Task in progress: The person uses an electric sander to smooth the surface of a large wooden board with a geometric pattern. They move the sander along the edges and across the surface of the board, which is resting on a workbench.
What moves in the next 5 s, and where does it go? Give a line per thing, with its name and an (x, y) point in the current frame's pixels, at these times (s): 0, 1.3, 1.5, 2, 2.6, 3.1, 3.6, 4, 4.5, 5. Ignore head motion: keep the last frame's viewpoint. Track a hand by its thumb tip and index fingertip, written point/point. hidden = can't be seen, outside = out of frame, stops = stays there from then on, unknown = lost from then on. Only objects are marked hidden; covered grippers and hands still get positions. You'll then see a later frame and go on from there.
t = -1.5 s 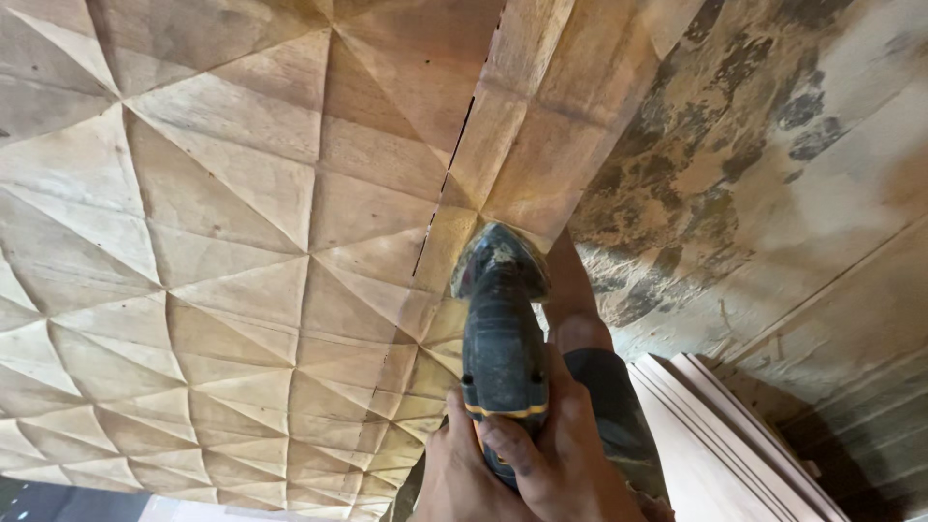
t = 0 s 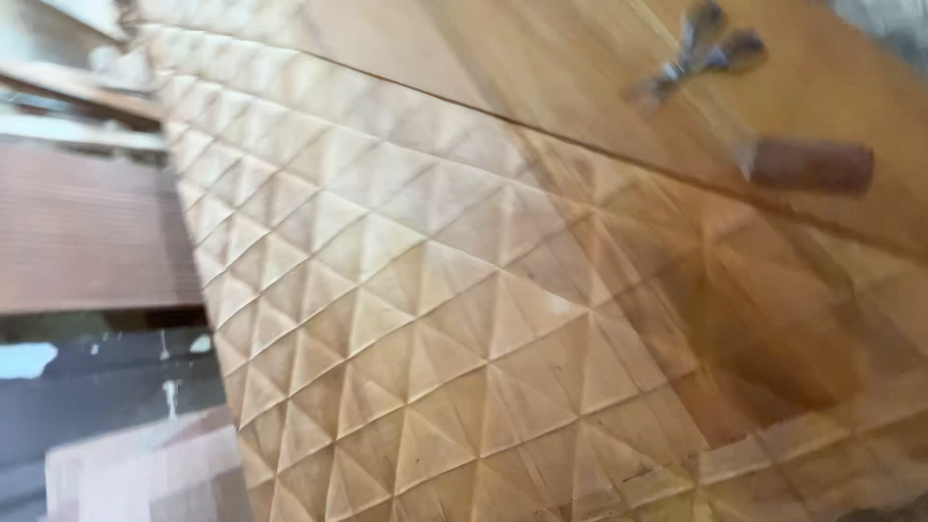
black and yellow electric detail sander: hidden hidden (910, 299) (788, 307) (714, 337) (696, 330) (686, 327) (686, 322) (692, 341) (719, 308)
left hand: (566, 463)/(548, 425) (644, 371)/(571, 334) (647, 373)/(566, 342) (735, 423)/(665, 379) (888, 429)/(706, 372) (857, 431)/(713, 361) (829, 431)/(713, 356) (819, 439)/(699, 366) (795, 467)/(688, 379) (850, 409)/(723, 349)

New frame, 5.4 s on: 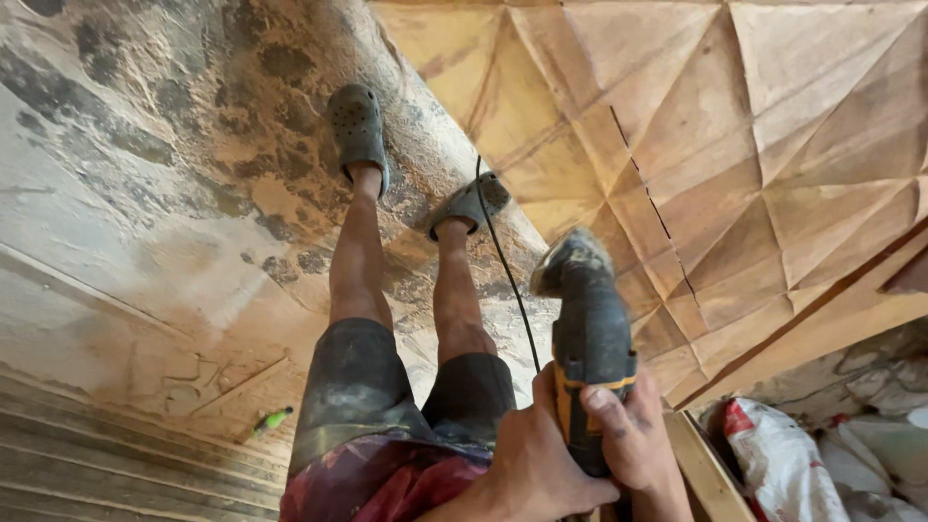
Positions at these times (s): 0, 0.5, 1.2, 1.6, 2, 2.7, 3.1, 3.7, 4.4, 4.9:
black and yellow electric detail sander: (592, 351) (608, 342) (610, 339) (600, 340) (584, 357) (579, 356) (535, 360) (543, 302) (489, 343) (509, 353)
left hand: (619, 475)/(552, 354) (635, 476)/(569, 361) (639, 465)/(571, 355) (636, 463)/(573, 352) (615, 475)/(547, 357) (574, 479)/(516, 343) (499, 505)/(483, 350) (459, 453)/(476, 265) (393, 418)/(425, 307) (419, 425)/(442, 315)
right hand: (596, 389)/(583, 359) (605, 392)/(593, 360) (606, 387)/(599, 360) (595, 391)/(590, 356) (578, 397)/(579, 372) (580, 401)/(561, 366) (527, 396)/(508, 356) (552, 330)/(528, 282) (526, 373)/(495, 334) (542, 376)/(516, 335)

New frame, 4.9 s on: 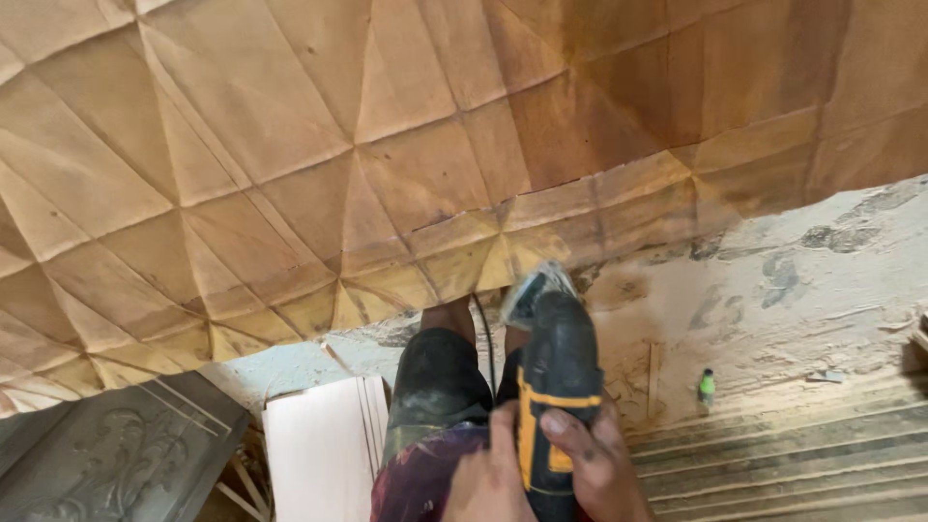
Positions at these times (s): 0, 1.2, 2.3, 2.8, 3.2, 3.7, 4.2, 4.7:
black and yellow electric detail sander: (560, 383) (598, 309) (623, 314) (611, 300) (621, 307) (599, 311) (608, 295) (610, 298)
left hand: (536, 477)/(506, 390) (738, 395)/(647, 325) (756, 391)/(695, 334) (763, 399)/(699, 343) (769, 390)/(700, 334) (760, 366)/(709, 329) (780, 335)/(720, 287) (762, 325)/(697, 276)
right hand: (546, 416)/(533, 382) (619, 389)/(609, 301) (651, 387)/(637, 305) (637, 389)/(630, 302) (645, 387)/(633, 307) (632, 380)/(617, 286) (652, 359)/(626, 263) (655, 362)/(622, 267)

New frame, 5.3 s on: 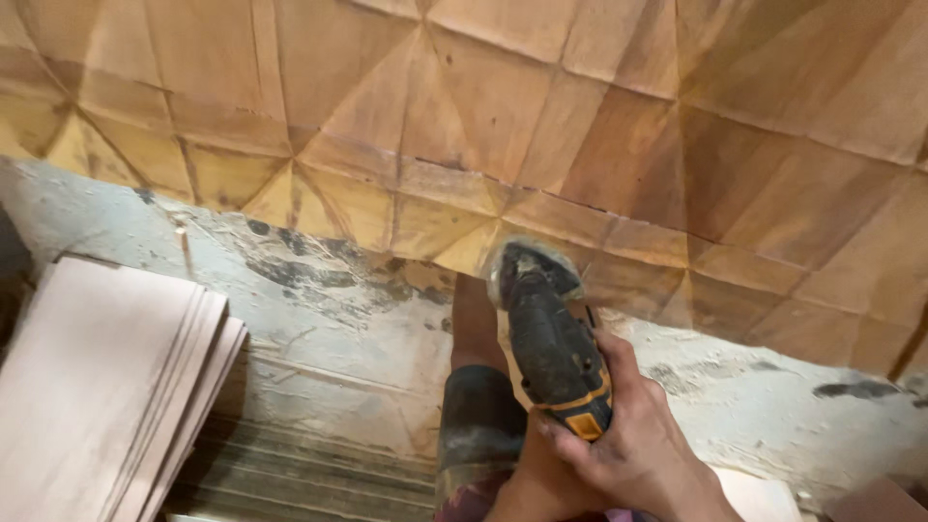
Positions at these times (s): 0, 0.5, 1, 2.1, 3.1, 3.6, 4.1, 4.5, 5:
black and yellow electric detail sander: (552, 345) (499, 374) (474, 375) (486, 318) (495, 340) (507, 353) (503, 335) (510, 348) (510, 360)
left hand: (638, 448)/(617, 385) (456, 467)/(468, 367) (382, 442)/(427, 349) (402, 420)/(448, 319) (462, 423)/(459, 407) (432, 458)/(454, 416) (426, 459)/(450, 417) (448, 466)/(478, 399) (448, 466)/(476, 415)
right hand: (544, 420)/(583, 328) (447, 422)/(493, 365) (397, 382)/(465, 342) (443, 358)/(503, 319) (462, 413)/(505, 366) (478, 418)/(504, 370) (469, 406)/(497, 355) (455, 407)/(496, 371) (464, 428)/(508, 407)

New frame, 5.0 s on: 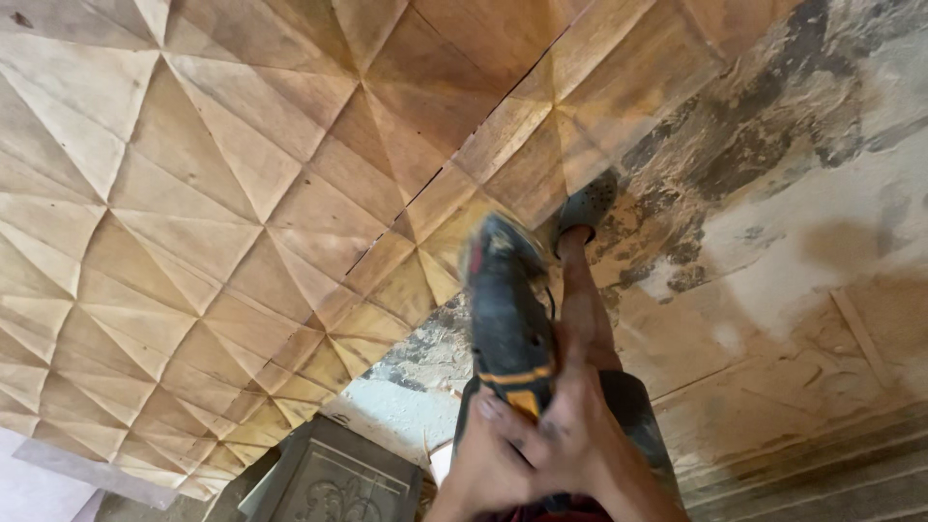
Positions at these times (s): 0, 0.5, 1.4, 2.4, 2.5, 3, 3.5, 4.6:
black and yellow electric detail sander: (509, 325) (502, 330) (518, 311) (559, 343) (604, 358) (795, 367) (817, 323) (642, 238)
left hand: (559, 445)/(550, 386) (598, 456)/(572, 386) (660, 419)/(620, 362) (671, 458)/(631, 380) (680, 471)/(625, 377) (574, 335)/(479, 288) (554, 302)/(480, 254) (768, 362)/(622, 248)
right hand: (487, 411)/(498, 369) (497, 405)/(528, 324) (526, 392)/(544, 304) (567, 428)/(582, 339) (602, 449)/(610, 357) (740, 396)/(750, 341) (764, 376)/(773, 301) (654, 298)/(652, 224)

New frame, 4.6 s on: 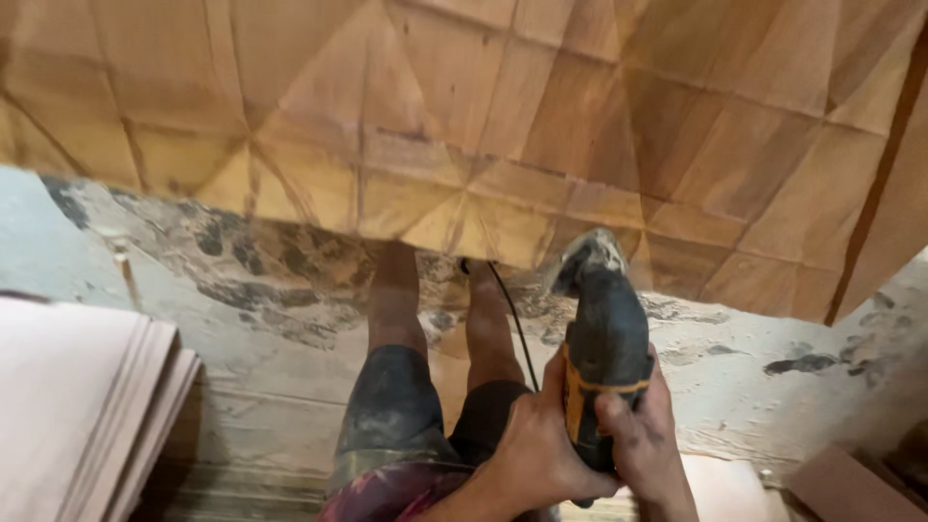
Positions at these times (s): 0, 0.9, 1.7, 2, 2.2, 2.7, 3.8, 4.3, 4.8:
black and yellow electric detail sander: (606, 351) (610, 342) (623, 338) (613, 345) (617, 340) (605, 338) (609, 341) (640, 314) (635, 322)
left hand: (620, 477)/(569, 337) (677, 470)/(613, 362) (720, 468)/(682, 403) (695, 484)/(645, 371) (684, 480)/(627, 360) (649, 476)/(610, 363) (700, 466)/(644, 353) (752, 461)/(716, 420) (755, 457)/(723, 414)
right hand: (604, 398)/(608, 345) (598, 396)/(615, 343) (620, 397)/(641, 319) (607, 402)/(630, 337) (604, 397)/(624, 345) (585, 395)/(613, 345) (602, 397)/(622, 335) (632, 390)/(668, 313) (631, 391)/(668, 315)

